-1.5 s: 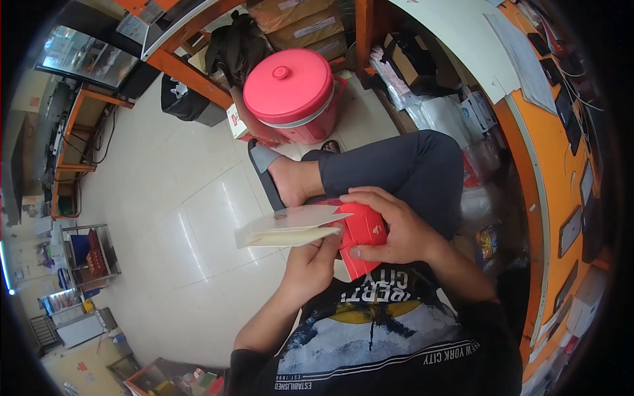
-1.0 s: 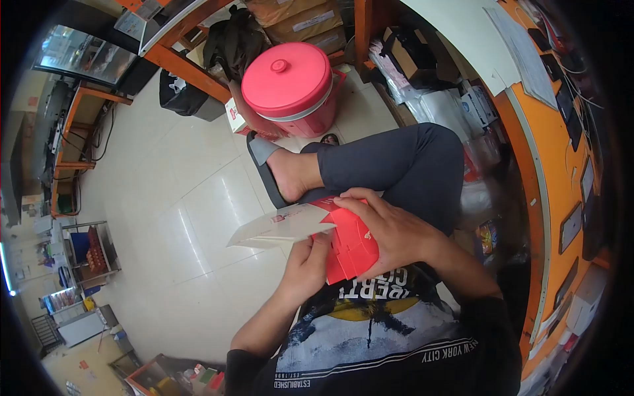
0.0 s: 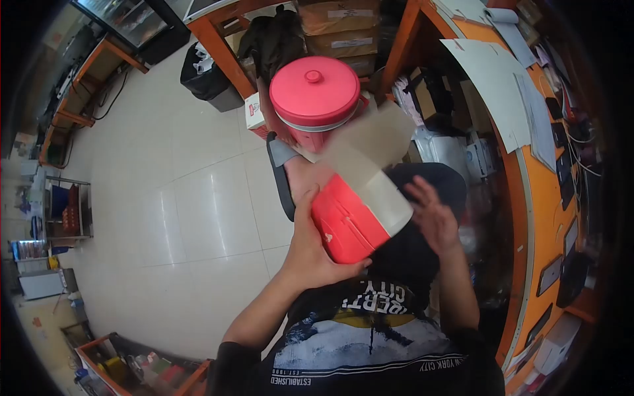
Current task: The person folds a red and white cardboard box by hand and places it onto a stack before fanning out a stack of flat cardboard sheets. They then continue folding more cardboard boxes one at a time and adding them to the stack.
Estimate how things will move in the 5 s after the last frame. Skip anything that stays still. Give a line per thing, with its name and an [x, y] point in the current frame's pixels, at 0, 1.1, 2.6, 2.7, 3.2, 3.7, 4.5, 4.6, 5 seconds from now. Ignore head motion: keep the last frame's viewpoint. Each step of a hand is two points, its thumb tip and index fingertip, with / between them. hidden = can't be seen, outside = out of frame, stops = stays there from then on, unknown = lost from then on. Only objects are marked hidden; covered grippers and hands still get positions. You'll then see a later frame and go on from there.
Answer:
nested stack of red and white boxes: [359, 203] [462, 45] [325, 28] [340, 13] outside stops
red and white foldable cardboard box: [490, 87] [490, 87] [490, 87] [490, 87] [519, 57] [485, 92] [359, 198] [360, 203] [374, 218]
left hand: [367, 260]/[321, 185] [289, 194]/[304, 175] [309, 112]/[292, 81] [311, 112]/[290, 77] [334, 162]/[323, 132] [500, 151]/outside [343, 227]/[359, 188] [349, 235]/[353, 206] [383, 259]/[394, 257]
right hand: [427, 204]/[410, 184] [382, 208]/[393, 139] [363, 78]/[370, 60] [420, 68]/[432, 47] [548, 81]/[545, 78] [588, 175]/[583, 149] [416, 230]/[411, 208] [413, 230]/[408, 205] [425, 254]/[425, 217]

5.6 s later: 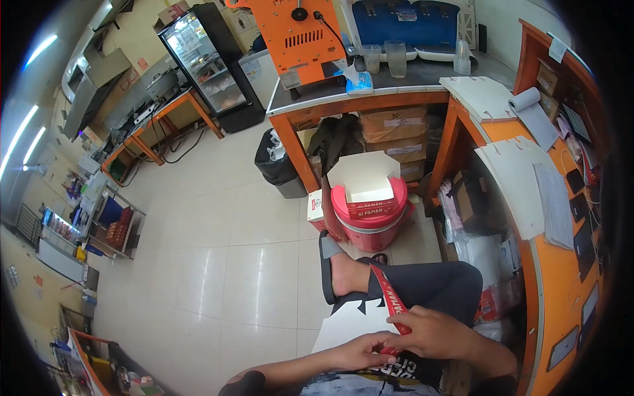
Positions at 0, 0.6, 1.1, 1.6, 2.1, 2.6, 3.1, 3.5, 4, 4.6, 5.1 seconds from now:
red and white foldable cardboard box: [371, 319] [379, 309] [382, 234] [393, 253] [406, 290] [384, 297] [392, 285] [406, 284] [392, 303] [376, 326] [356, 295]
left hand: [394, 357]/[399, 353] [387, 296]/[390, 292] [371, 222]/[380, 205] [391, 268]/[401, 257] [398, 294]/[406, 280] [377, 277]/[386, 269] [381, 334]/[391, 315] [395, 322]/[392, 323] [383, 325]/[396, 321] [379, 352]/[391, 341] [357, 279]/[364, 274]
right hand: [402, 348]/[388, 344] [397, 306]/[411, 286] [393, 302]/[395, 286] [399, 297]/[401, 291] [402, 323]/[420, 256] [408, 297]/[398, 273] [411, 278]/[404, 274] [426, 288]/[423, 287] [407, 327]/[405, 313] [394, 339]/[378, 330] [371, 329]/[393, 305]

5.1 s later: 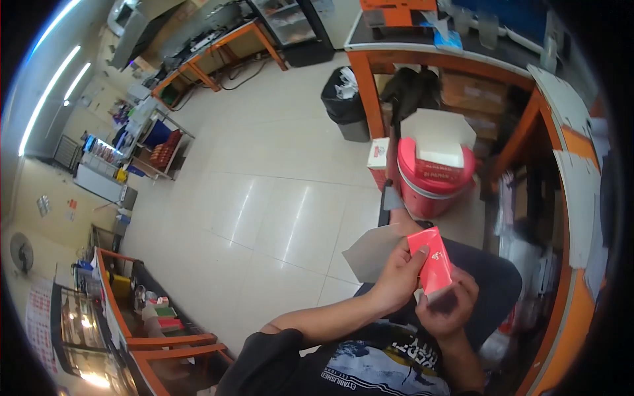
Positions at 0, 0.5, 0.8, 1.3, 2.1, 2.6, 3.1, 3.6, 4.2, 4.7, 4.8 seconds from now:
red and white foldable cardboard box: [418, 261] [412, 255] [417, 258] [424, 281] [437, 285] [439, 283] [475, 205] [448, 136] [442, 132] [440, 138] [440, 139]
left hand: [422, 244]/[429, 240] [413, 239]/[421, 231] [421, 259]/[429, 261] [437, 276]/[444, 264] [408, 259]/[412, 249] [413, 283]/[420, 251] [427, 192]/[421, 168] [418, 167]/[419, 154] [422, 167]/[421, 159] [421, 175]/[421, 165] [420, 176]/[421, 165]
right hand: [420, 304]/[452, 285] [416, 303]/[431, 282] [420, 297]/[428, 286] [413, 323]/[451, 267] [467, 293]/[488, 260] [474, 285]/[473, 259] [487, 208]/[488, 204] [461, 144]/[466, 141] [433, 159]/[429, 154] [431, 167]/[428, 164] [431, 169]/[427, 165]

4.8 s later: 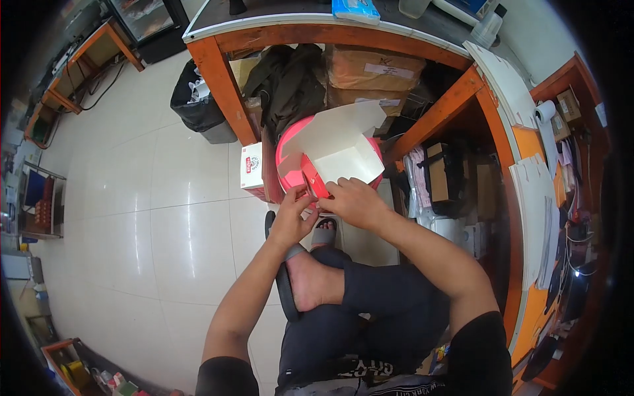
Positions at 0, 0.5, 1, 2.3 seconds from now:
nested stack of red and white boxes: [297, 170] [297, 170] [333, 162] [344, 186]
left hand: [317, 212]/[315, 197] [288, 170]/[270, 156] [292, 172]/[299, 167] [312, 159]/[315, 179]
right hand: [333, 206]/[327, 202] [322, 179]/[332, 167] [314, 171]/[318, 169] [373, 140]/[375, 153]

